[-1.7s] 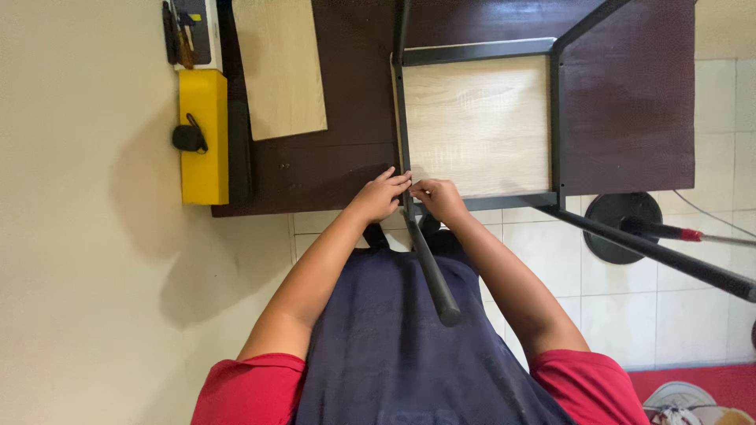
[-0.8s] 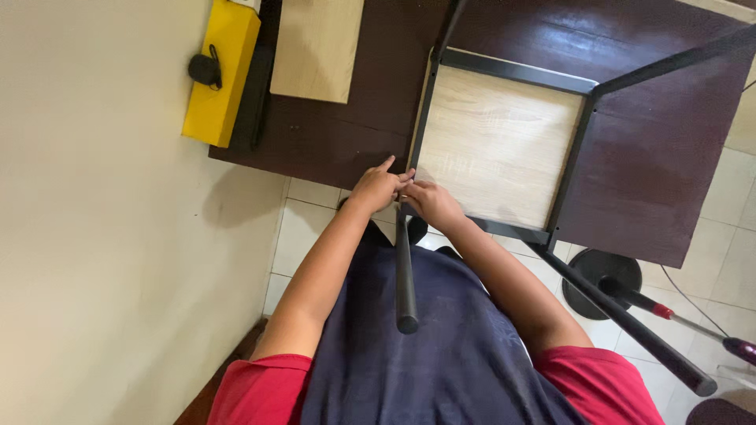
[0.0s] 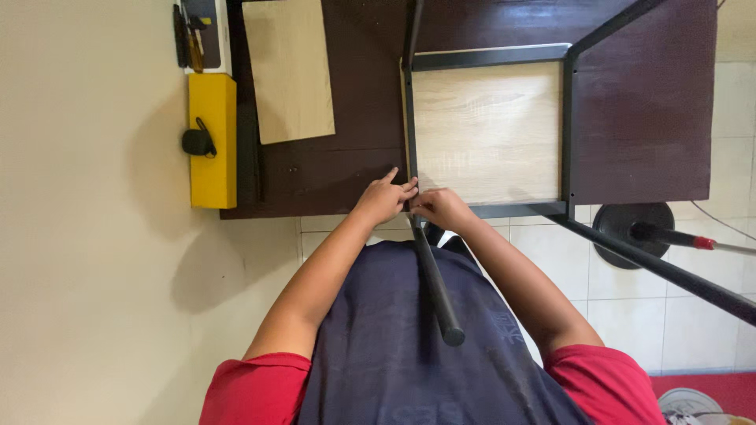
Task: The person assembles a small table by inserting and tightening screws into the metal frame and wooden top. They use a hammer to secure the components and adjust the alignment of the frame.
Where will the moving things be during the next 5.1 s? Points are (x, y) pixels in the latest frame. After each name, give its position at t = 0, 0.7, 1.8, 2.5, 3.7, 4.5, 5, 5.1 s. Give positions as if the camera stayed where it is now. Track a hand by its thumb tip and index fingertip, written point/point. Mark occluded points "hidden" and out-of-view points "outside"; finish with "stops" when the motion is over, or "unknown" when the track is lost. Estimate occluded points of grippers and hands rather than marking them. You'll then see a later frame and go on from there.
small metal hex key: (410, 209) (413, 196) (417, 202) hidden (419, 196) (420, 201) stops
right hand: (415, 212)/(414, 207) (414, 199)/(414, 198) (425, 211)/(417, 206) (416, 214)/(416, 205) (437, 202)/(422, 198) (425, 202)/(428, 199) stops

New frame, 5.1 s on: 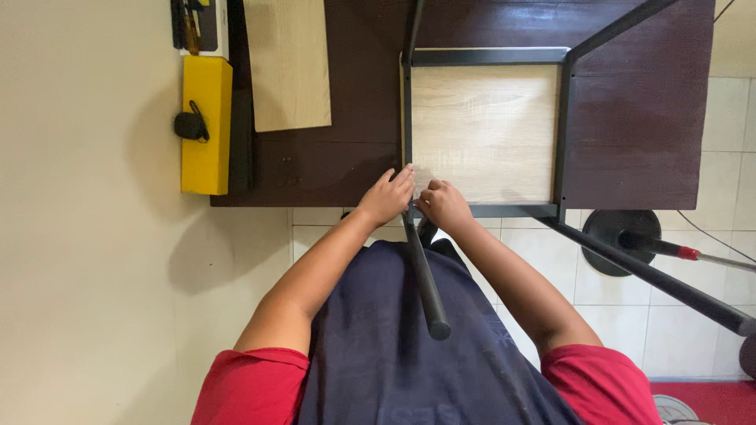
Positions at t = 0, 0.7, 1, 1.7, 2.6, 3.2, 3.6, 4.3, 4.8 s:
left hand: (406, 209)/(412, 182) (402, 210)/(410, 188) (401, 208)/(411, 188) (401, 208)/(416, 184) (396, 207)/(413, 171) (395, 207)/(407, 178) (395, 206)/(401, 183) (400, 198)/(410, 159) (393, 181)/(416, 169)

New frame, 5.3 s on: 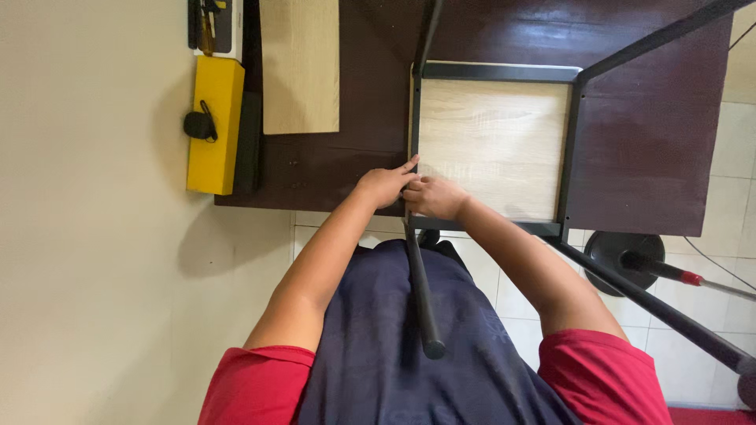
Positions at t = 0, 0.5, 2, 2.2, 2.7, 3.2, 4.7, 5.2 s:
small metal hex key: hidden hidden hidden (417, 184) (372, 175) (338, 154) (494, 221) (592, 275)
left hand: (394, 186)/(417, 177) (392, 189)/(413, 178) (399, 198)/(414, 173) (400, 197)/(416, 172) (331, 170)/(326, 162) (308, 162)/(304, 156) (402, 205)/(399, 198) (479, 275)/(473, 271)
right hand: (415, 212)/(413, 204) (415, 212)/(409, 205) (414, 201)/(412, 200) (416, 189)/(417, 186) (373, 174)/(372, 170) (336, 158)/(337, 154) (497, 223)/(496, 217) (587, 276)/(588, 269)

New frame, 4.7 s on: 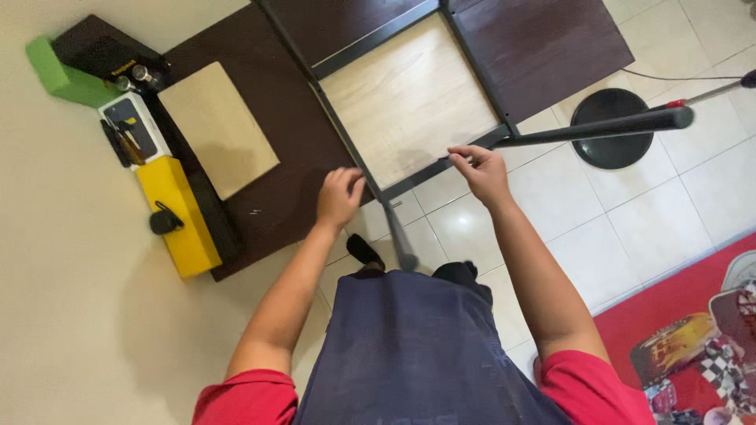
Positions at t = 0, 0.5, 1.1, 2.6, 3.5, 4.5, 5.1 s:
small metal hex key: (449, 157) (571, 166) (583, 124) (530, 112) (545, 111) (548, 105) (544, 114)
left hand: (362, 182)/(359, 177) (469, 215)/(463, 214) (505, 153)/(503, 131) (501, 153)/(511, 125) (515, 144)/(502, 112) stops
right hand: (452, 157)/(450, 152) (567, 169)/(565, 162) (583, 124)/(582, 118) (531, 113)/(528, 107) (548, 116)/(544, 110) (551, 106)/(551, 101) (547, 116)/(544, 113)

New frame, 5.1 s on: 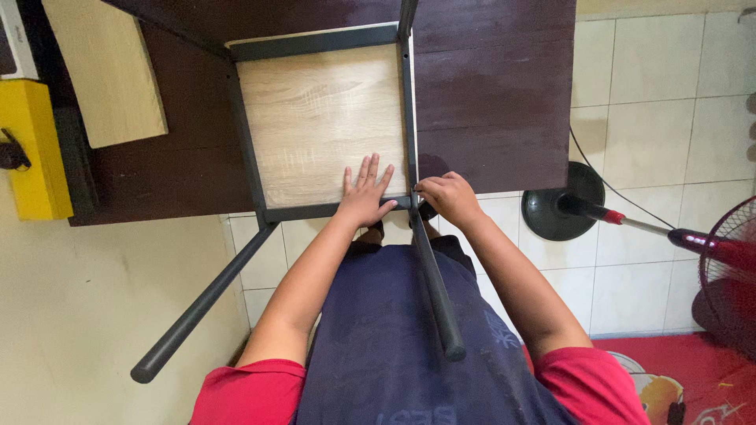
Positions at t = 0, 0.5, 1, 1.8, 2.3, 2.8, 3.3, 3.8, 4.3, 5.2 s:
small metal hex key: (417, 190) (411, 192) (412, 192) (410, 193) hidden hidden hidden hidden hidden (428, 177)
right hand: (419, 194)/(418, 189) (416, 194)/(413, 190) (414, 193)/(413, 189) (411, 194)/(413, 191) (405, 198)/(419, 188) (406, 194)/(417, 193) (407, 193)/(414, 192) (408, 193)/(417, 193) (406, 199)/(415, 189) (429, 178)/(431, 173)

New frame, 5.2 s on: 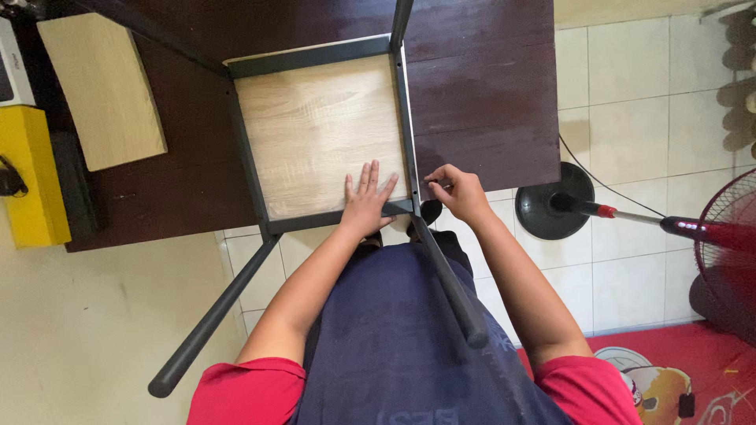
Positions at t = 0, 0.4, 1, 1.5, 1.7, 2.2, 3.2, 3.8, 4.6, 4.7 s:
small metal hex key: (430, 183) (426, 182) (421, 184) (425, 176) (420, 187) (414, 190) (414, 193) (421, 191) (430, 187) (431, 187)
right hand: (430, 184)/(432, 179) (433, 185)/(426, 178) (423, 188)/(419, 179) (431, 177)/(425, 167) (426, 187)/(423, 180) (420, 192)/(415, 189) (411, 197)/(418, 190) (409, 194)/(420, 191) (426, 188)/(431, 180) (438, 186)/(432, 180)

